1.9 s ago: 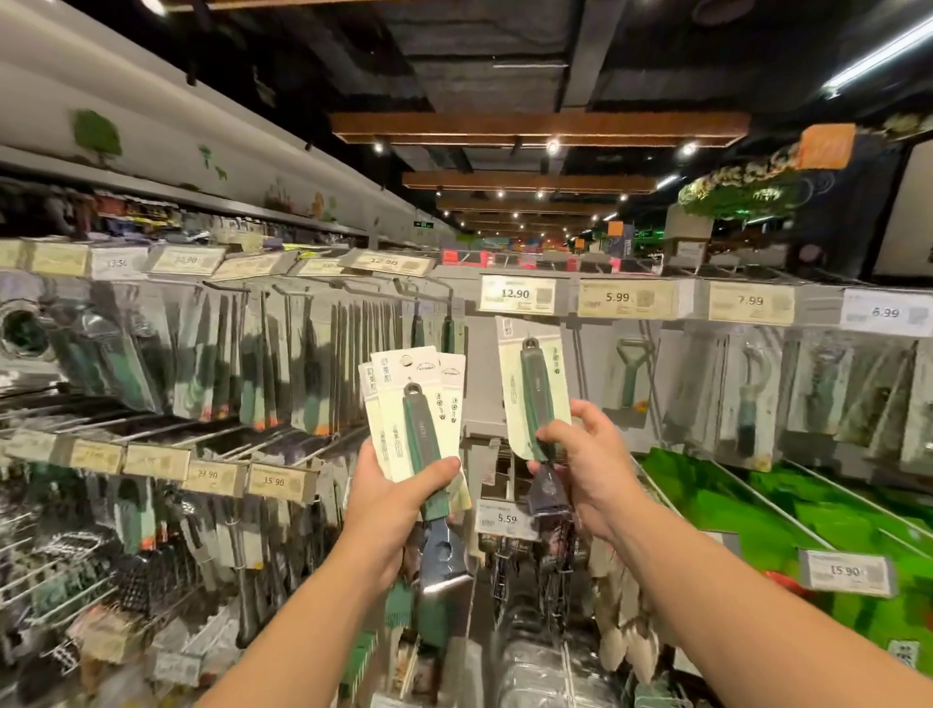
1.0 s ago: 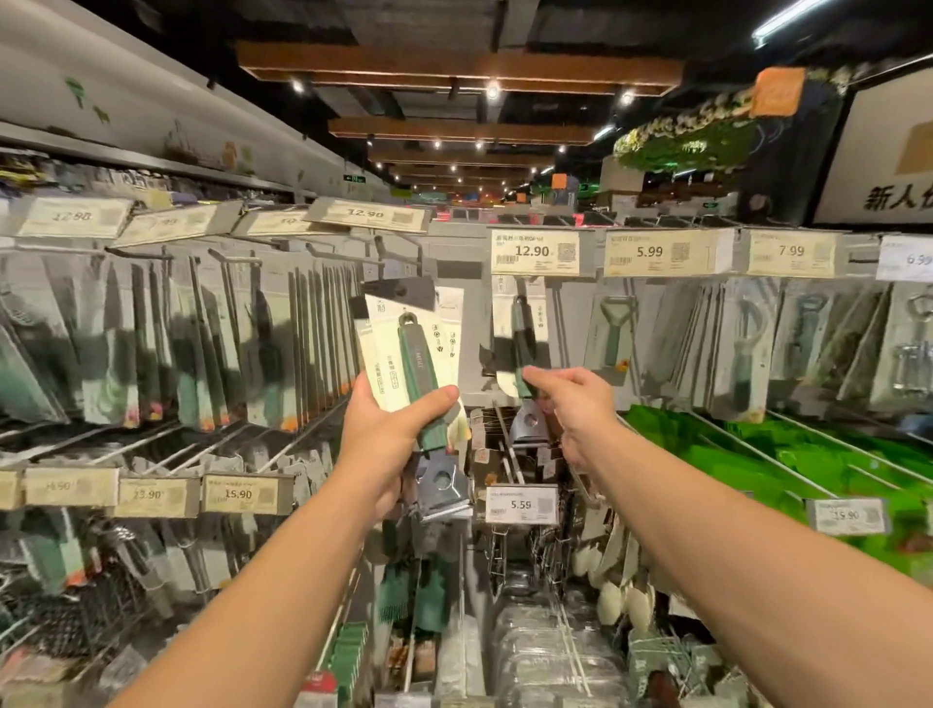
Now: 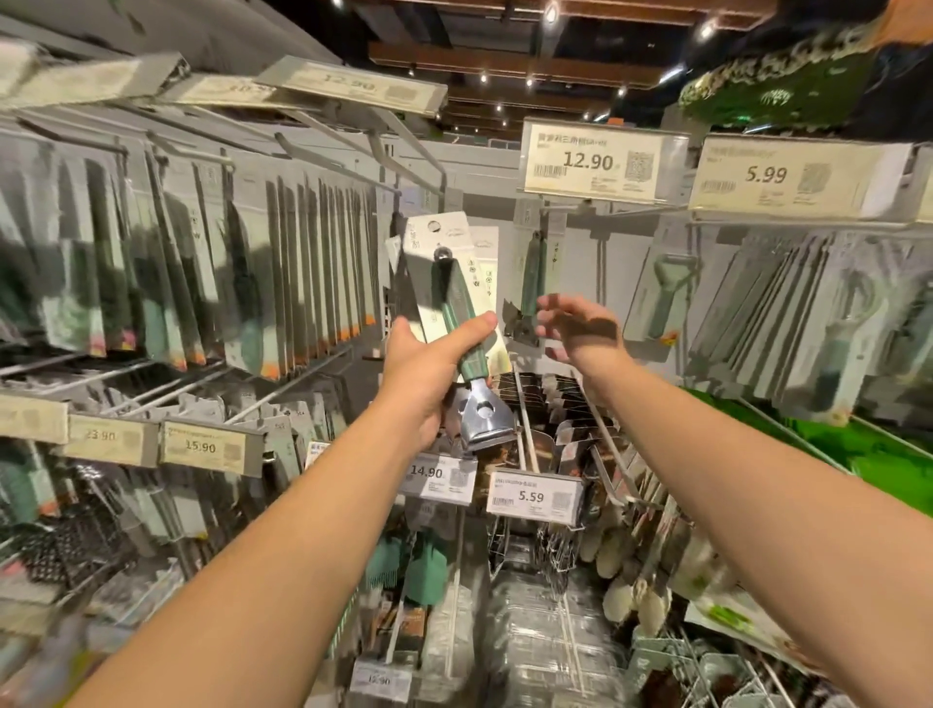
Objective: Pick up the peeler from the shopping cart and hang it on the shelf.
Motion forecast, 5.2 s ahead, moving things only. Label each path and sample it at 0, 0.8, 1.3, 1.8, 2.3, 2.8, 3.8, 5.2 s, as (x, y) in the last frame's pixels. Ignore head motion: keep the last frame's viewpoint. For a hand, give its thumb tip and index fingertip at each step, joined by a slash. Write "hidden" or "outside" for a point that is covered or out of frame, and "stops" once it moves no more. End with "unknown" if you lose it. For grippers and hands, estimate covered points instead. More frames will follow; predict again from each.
green carded peeler: (459, 324) (505, 347) (598, 350) (555, 309) (535, 284) (532, 273) hidden hidden
green carded peeler: hidden (401, 376) (372, 377) (398, 353) (431, 334) (450, 330) (542, 344) (530, 279)
green carded peeler: hidden hidden hidden hidden hidden hidden (393, 358) (443, 302)
left hand: (507, 304)/(412, 301) (470, 381)/(438, 350) (446, 378)/(413, 345) (461, 353)/(429, 334) (432, 326)/(455, 325) (451, 323)/(453, 322) (393, 348)/(401, 334) (449, 313)/(441, 314)
right hand: (546, 314)/(536, 304) (506, 396)/(520, 325) (581, 404)/(621, 353) (554, 363)/(570, 324) (549, 309)/(531, 297) (526, 310)/(525, 300) (535, 382)/(571, 344) (561, 319)/(555, 296)

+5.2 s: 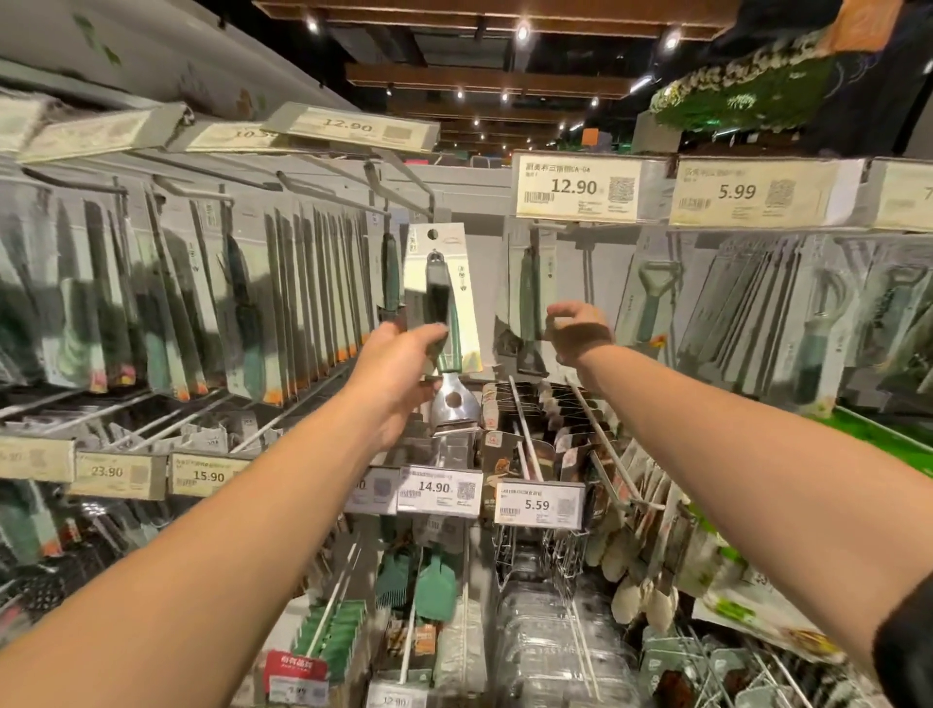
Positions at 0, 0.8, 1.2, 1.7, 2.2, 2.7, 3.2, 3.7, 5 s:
green carded peeler: (442, 321) (522, 351) (590, 357) (565, 340) (540, 299) (546, 291) (536, 316) hidden hidden
left hand: (446, 331)/(439, 331) (460, 371)/(479, 362) (452, 413)/(442, 401) (460, 400)/(448, 374) (467, 389)/(449, 357) (440, 377)/(417, 348) (249, 467)/(217, 425) outside outside
right hand: (552, 329)/(545, 307) (523, 393)/(539, 341) (569, 396)/(605, 354) (546, 374)/(578, 331) (550, 337)/(551, 297) (549, 324)/(557, 302) (335, 413)/(332, 399) outside outside

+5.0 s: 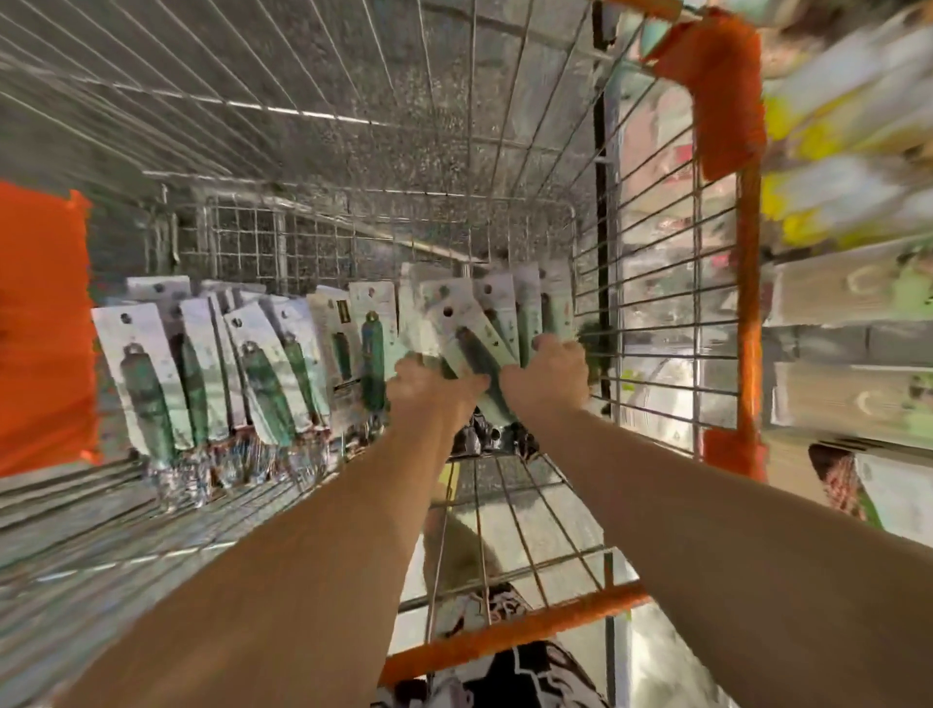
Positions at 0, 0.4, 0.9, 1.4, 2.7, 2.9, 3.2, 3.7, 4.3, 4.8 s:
green carded peeler: hidden hidden hidden hidden (540, 330) (545, 303) (547, 284) (434, 360) hidden hidden
green carded peeler: (478, 355) (474, 353) (468, 362) (449, 356) (417, 356) (411, 342) (361, 324) (241, 383) hidden hidden
left hand: (487, 368)/(404, 368) (483, 365)/(436, 363) (520, 360)/(471, 359) (477, 358)/(438, 354) (433, 341)/(410, 342) (426, 318)/(405, 326) (399, 299)/(376, 302) (234, 309)/(250, 368) unknown
right hand: (517, 370)/(535, 346) (502, 365)/(524, 342) (495, 334)/(513, 327) (507, 335)/(503, 348) (576, 333)/(577, 317) (585, 294)/(592, 285) (612, 287)/(600, 255) (477, 344)/(478, 276) unknown

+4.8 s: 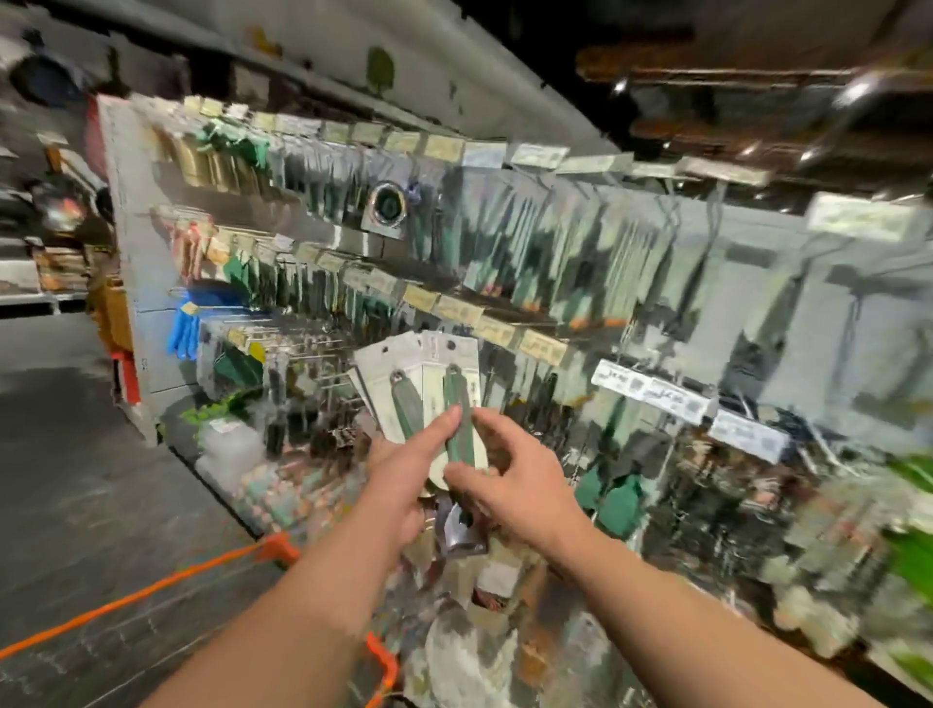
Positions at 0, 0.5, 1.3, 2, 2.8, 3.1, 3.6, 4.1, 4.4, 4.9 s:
green carded peeler: (458, 423) (682, 381) (843, 326) (810, 318) (792, 309) (783, 299) stops
green carded peeler: (408, 416) (578, 366) (681, 337) (713, 323) (720, 314) (724, 321) (706, 320) (729, 313) (765, 308) (832, 315)
left hand: (461, 407)/(425, 415) (636, 372)/(568, 362) (719, 351)/(688, 332) (750, 337)/(728, 321) (772, 307)/(718, 320) (776, 286)/(690, 315) (714, 309)/(728, 333) (709, 315)/(725, 329) (721, 302)/(718, 332) (726, 325)/(730, 342)
right hand: (446, 467)/(467, 406) (690, 411)/(698, 366) (819, 351)/(866, 310) (796, 345)/(832, 314) (787, 344)/(801, 313) (748, 325)/(744, 309) (696, 347)/(730, 318) (715, 342)/(742, 323) (746, 337)/(773, 322) (803, 350)/(846, 330)

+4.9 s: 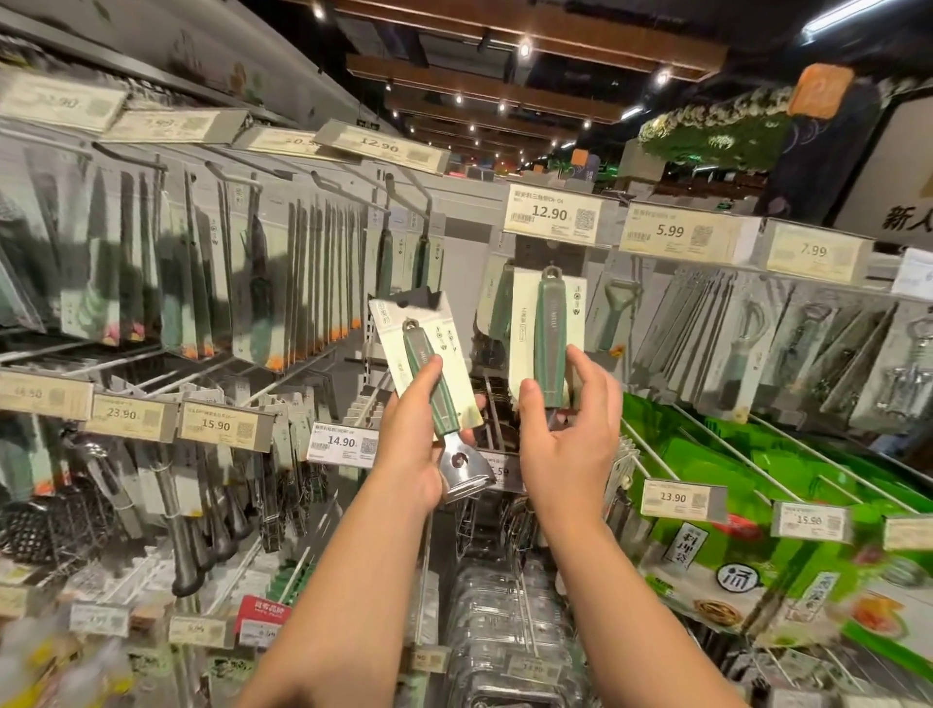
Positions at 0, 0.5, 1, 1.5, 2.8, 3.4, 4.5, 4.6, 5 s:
green carded peeler: (550, 343) (524, 318) (508, 301) (504, 301) (504, 301) hidden hidden hidden hidden
green carded peeler: (432, 387) (441, 378) (438, 354) (474, 338) (541, 336) (511, 303) (502, 305) stops
green carded peeler: hidden hidden hidden hidden (438, 342) (447, 328) (544, 363) (557, 355) (547, 337)
left hand: (447, 359)/(458, 373) (438, 374)/(457, 369) (427, 360)/(452, 356) (469, 349)/(452, 339) (436, 345)/(428, 329) (446, 338)/(439, 319) (446, 353)/(446, 350) (443, 358)/(436, 353) (437, 393)/(431, 382)
right hand: (530, 384)/(565, 349) (513, 351)/(532, 329) (510, 347)/(515, 310) (460, 378)/(481, 336) (528, 369)/(557, 337) (505, 341)/(513, 305) (536, 404)/(563, 367) (544, 395)/(573, 360) (533, 373)/(563, 338)

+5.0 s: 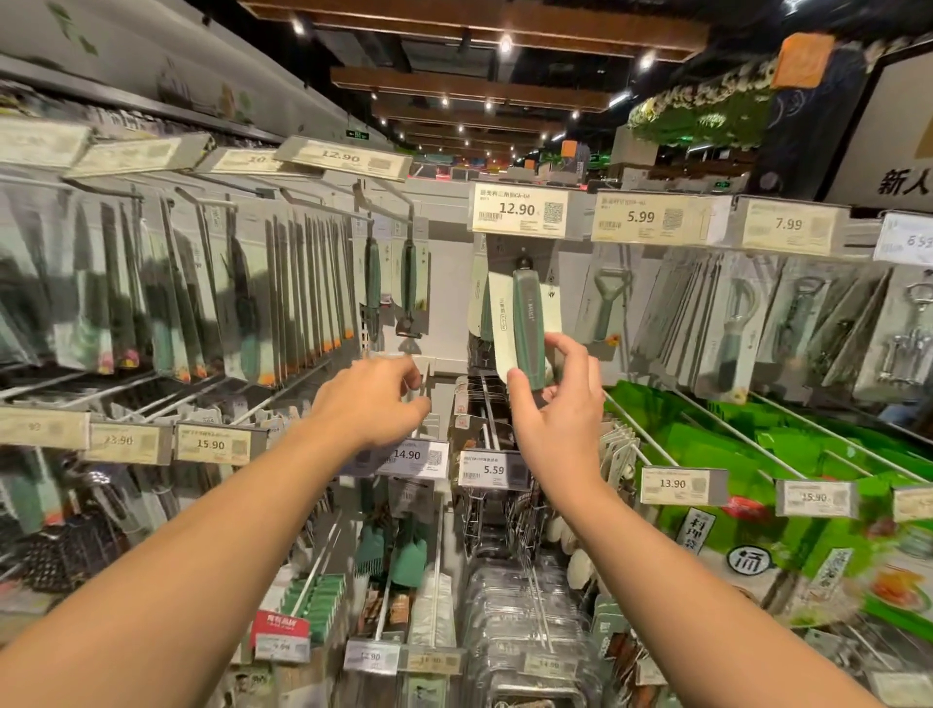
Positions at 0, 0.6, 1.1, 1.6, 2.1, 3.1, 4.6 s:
green carded peeler: (528, 333) (497, 304) (494, 305) (494, 305) hidden hidden hidden
left hand: (425, 397)/(419, 386) (445, 389)/(436, 380) (447, 392)/(435, 377) (91, 514)/(67, 482) outside outside outside
right hand: (517, 370)/(544, 333) (504, 352)/(503, 312) (481, 365)/(480, 359) (147, 487)/(140, 460) outside outside outside

